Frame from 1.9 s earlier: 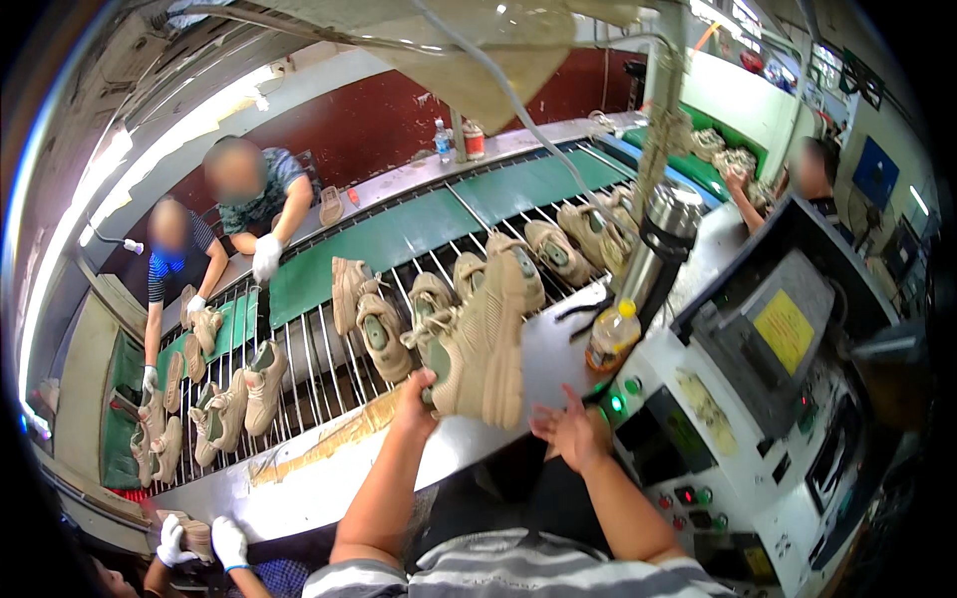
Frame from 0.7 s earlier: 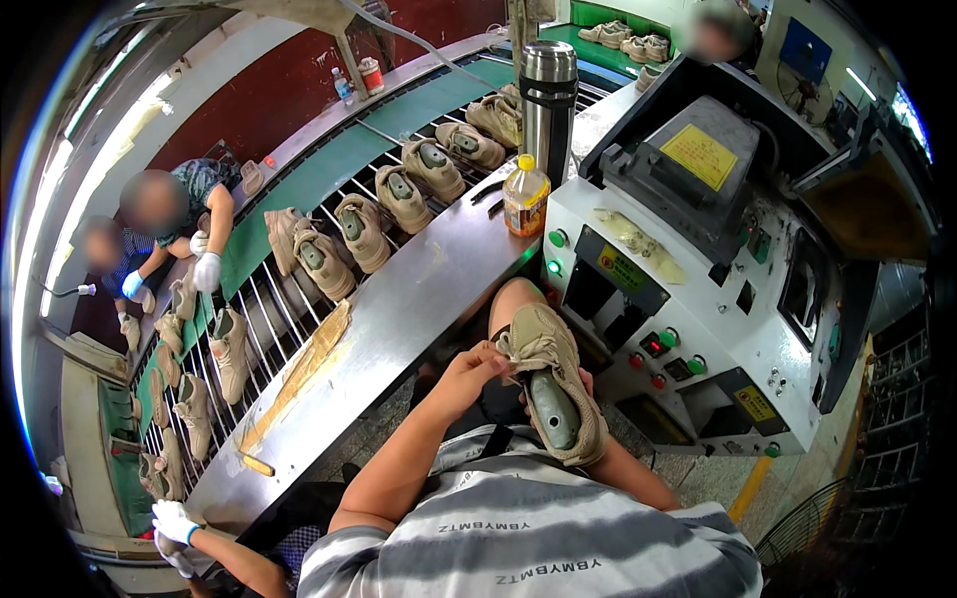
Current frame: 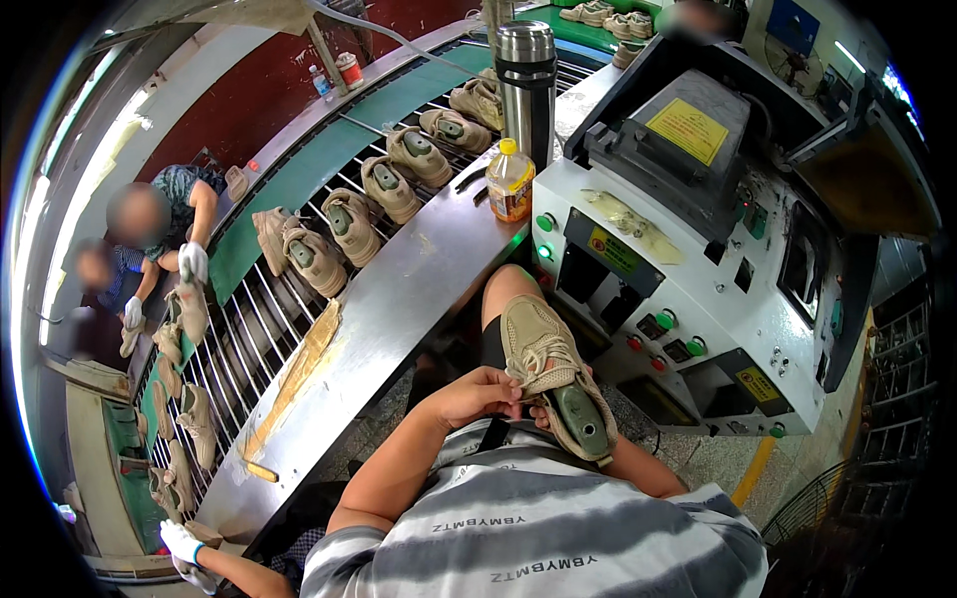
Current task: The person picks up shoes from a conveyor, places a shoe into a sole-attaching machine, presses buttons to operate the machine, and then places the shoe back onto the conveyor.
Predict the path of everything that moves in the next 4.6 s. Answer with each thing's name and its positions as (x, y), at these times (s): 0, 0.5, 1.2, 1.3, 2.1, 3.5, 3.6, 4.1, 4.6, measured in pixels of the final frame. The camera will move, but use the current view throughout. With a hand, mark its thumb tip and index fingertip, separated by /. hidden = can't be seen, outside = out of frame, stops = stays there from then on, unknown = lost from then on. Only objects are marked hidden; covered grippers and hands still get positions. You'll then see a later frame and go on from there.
beige lace-up sneaker: (555, 377) (564, 378) (787, 332) (801, 325) (813, 256) hidden hidden hidden hidden
beige lace-up sneaker: hidden hidden (696, 139) (696, 139) (696, 139) (698, 145) (696, 141) (653, 181) (290, 359)
left hand: (513, 389)/(515, 401) (533, 361)/(535, 373) (574, 351)/(571, 350) (573, 354)/(572, 352) (584, 347)/(580, 346) (353, 418)/(360, 416) (356, 414)/(364, 413) (442, 332)/(442, 311) (281, 376)/(273, 374)
right hand: (580, 363)/(533, 378) (582, 363)/(537, 379) (798, 349)/(785, 332) (818, 331)/(819, 319) (812, 253)/(833, 259) (685, 131)/(728, 150) (685, 130)/(728, 149) (620, 209)/(626, 197) (375, 353)/(365, 333)

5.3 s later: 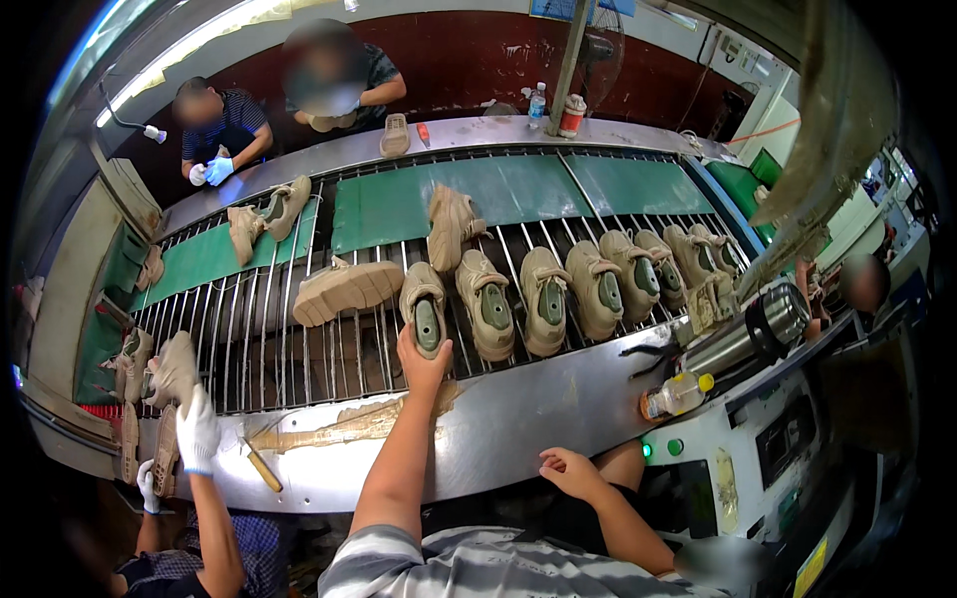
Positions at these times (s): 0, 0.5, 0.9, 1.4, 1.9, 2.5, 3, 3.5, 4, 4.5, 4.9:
beige lace-up sneaker: (450, 227) (455, 219) (441, 219) (521, 453) (592, 522) (656, 541) (660, 539) (658, 549) (692, 543) (818, 447) (800, 438)
left hand: (447, 344)/(410, 324) (471, 253)/(441, 245) (429, 224)/(422, 232) (441, 472)/(480, 456) (560, 477)/(574, 471) (636, 564)/(665, 547) (633, 537)/(622, 551) (673, 505)/(666, 500) (591, 480)/(596, 471) (519, 455)/(520, 454) (529, 463)/(532, 463)
right hand: (543, 472)/(543, 458) (549, 457)/(551, 450) (569, 479)/(570, 473) (589, 429)/(571, 410) (642, 527)/(637, 507) (650, 535)/(626, 517) (667, 542)/(638, 520) (663, 549)/(631, 531) (700, 553)/(686, 531) (822, 444)/(837, 443) (802, 430)/(814, 435)

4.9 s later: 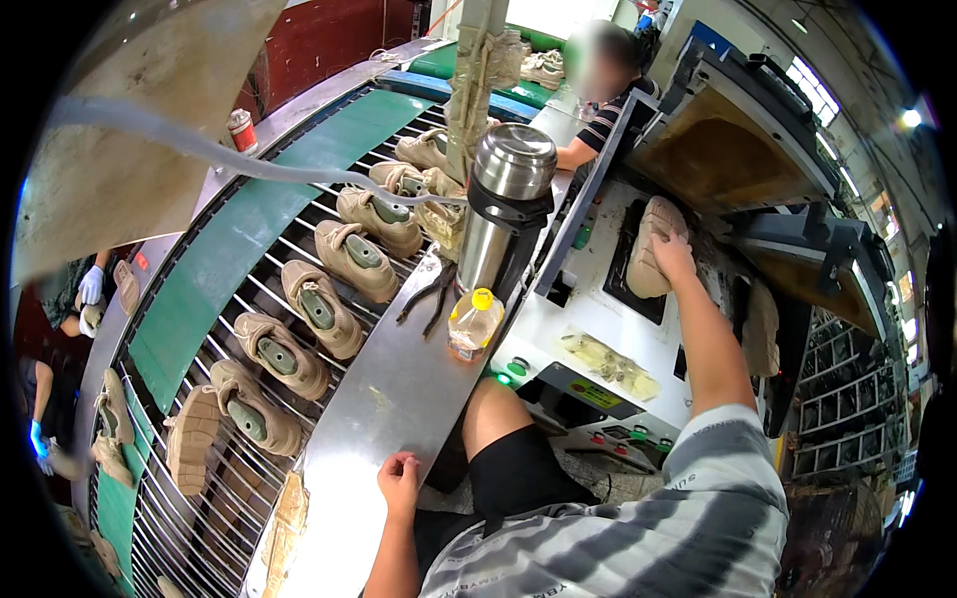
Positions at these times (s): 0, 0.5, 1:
beige lace-up sneaker: (655, 247) (653, 267) (653, 267)
left hand: (410, 458)/(413, 456) (499, 396)/(507, 380) (382, 495)/(386, 484)
right hand: (651, 238)/(671, 230) (738, 329)/(753, 316) (757, 331)/(779, 332)

